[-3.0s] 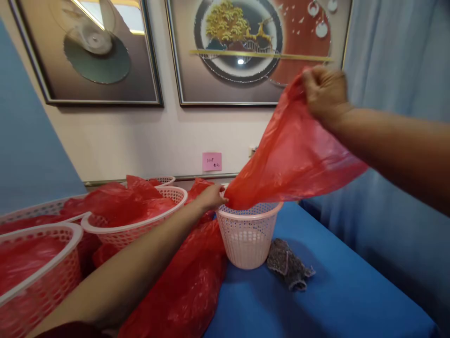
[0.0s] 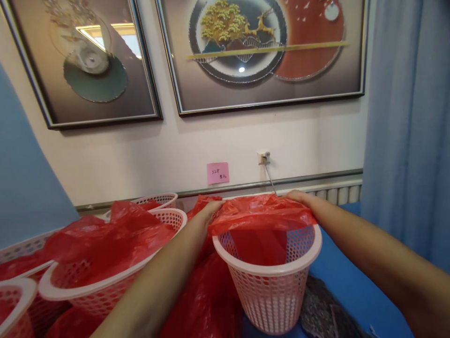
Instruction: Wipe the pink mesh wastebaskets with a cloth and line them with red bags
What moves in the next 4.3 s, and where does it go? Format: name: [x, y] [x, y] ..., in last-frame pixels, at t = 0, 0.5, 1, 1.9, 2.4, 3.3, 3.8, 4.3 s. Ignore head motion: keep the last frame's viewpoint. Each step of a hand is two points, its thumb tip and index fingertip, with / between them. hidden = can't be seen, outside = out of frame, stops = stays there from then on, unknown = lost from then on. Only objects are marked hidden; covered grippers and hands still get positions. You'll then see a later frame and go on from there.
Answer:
red plastic bag: [262, 222] [262, 224] [259, 220] [264, 226] [262, 235] [272, 241] [272, 240] [270, 238]
right hand: [277, 199]/[282, 202] [278, 203]/[281, 209] [304, 197]/[301, 203] [325, 236]/[320, 234] [323, 266]/[319, 249] [300, 270]/[290, 255] [304, 274]/[293, 261] [305, 275]/[296, 263]

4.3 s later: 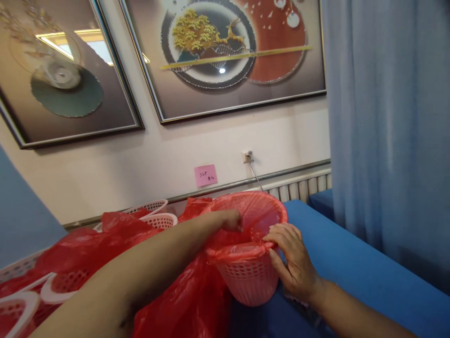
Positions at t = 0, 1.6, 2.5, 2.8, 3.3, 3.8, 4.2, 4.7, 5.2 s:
pink mesh wastebasket: [250, 260] [246, 260] [243, 267] [242, 265] [242, 265] [242, 265] [242, 265] [243, 254] [248, 263]
red plastic bag: [249, 228] [240, 228] [237, 229] [238, 231] [236, 231] [233, 230] [234, 228] [239, 242] [240, 259]
left hand: [247, 221]/[242, 221] [189, 228]/[195, 229] [194, 256]/[192, 251] [199, 259]/[197, 241] [213, 278]/[219, 257] [220, 285]/[225, 272] [220, 287]/[225, 273] [214, 284]/[214, 276] [200, 286]/[197, 268]
right hand: [271, 251]/[264, 243] [275, 243]/[267, 235] [276, 253]/[271, 246] [273, 251]/[268, 239] [276, 259]/[269, 246] [279, 229]/[270, 217] [265, 278]/[246, 266] [264, 270]/[258, 273] [278, 309]/[263, 310]

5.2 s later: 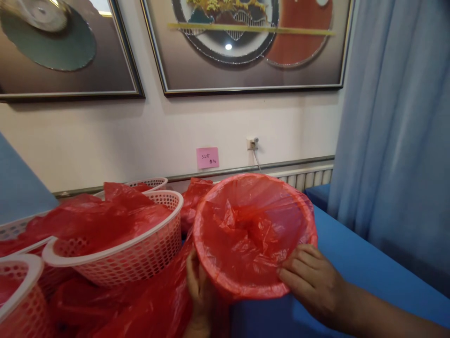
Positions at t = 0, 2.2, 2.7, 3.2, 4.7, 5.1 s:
pink mesh wastebasket: [255, 240] [288, 183] [289, 182] [296, 189] stops
red plastic bag: [255, 235] [290, 165] [290, 165] [296, 172] stops
right hand: [291, 278]/[276, 279] [295, 174]/[297, 169] [298, 175]/[299, 168] [292, 206]/[289, 189] unknown

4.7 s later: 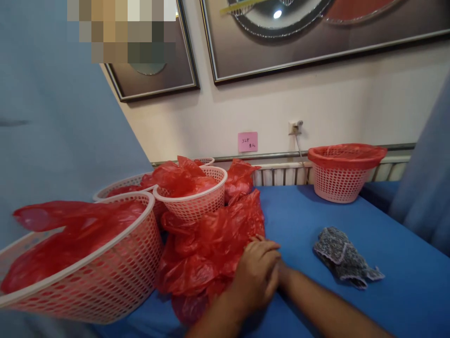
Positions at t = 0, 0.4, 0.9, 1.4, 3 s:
pink mesh wastebasket: [193, 199] [193, 199] [193, 199] [193, 199] [282, 212]
filled red plastic bag: [184, 179] [184, 179] [184, 179] [184, 179] [272, 185]
left hand: [274, 268]/[283, 256] [240, 267]/[234, 250] [231, 265]/[232, 252] [244, 254]/[242, 233] [231, 242]/[229, 229]

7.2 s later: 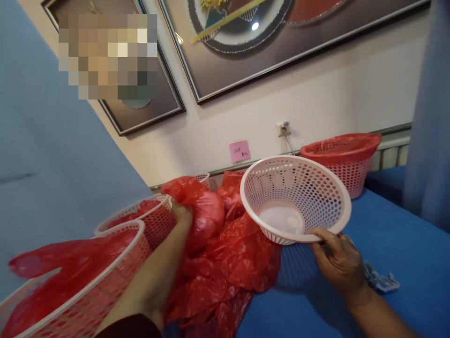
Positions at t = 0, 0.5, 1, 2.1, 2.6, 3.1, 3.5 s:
pink mesh wastebasket: [293, 201] [294, 199] [300, 203] hidden [284, 211] stops
gray knitted cloth: [376, 276] [376, 276] [376, 276] [335, 253] [333, 258] [278, 222] [339, 211]
right hand: [312, 239]/[310, 232] [313, 237]/[312, 231] [317, 242]/[318, 236] [348, 266]/[340, 253] [348, 269]/[335, 241] [282, 246]/[272, 228] [341, 206]/[347, 197]

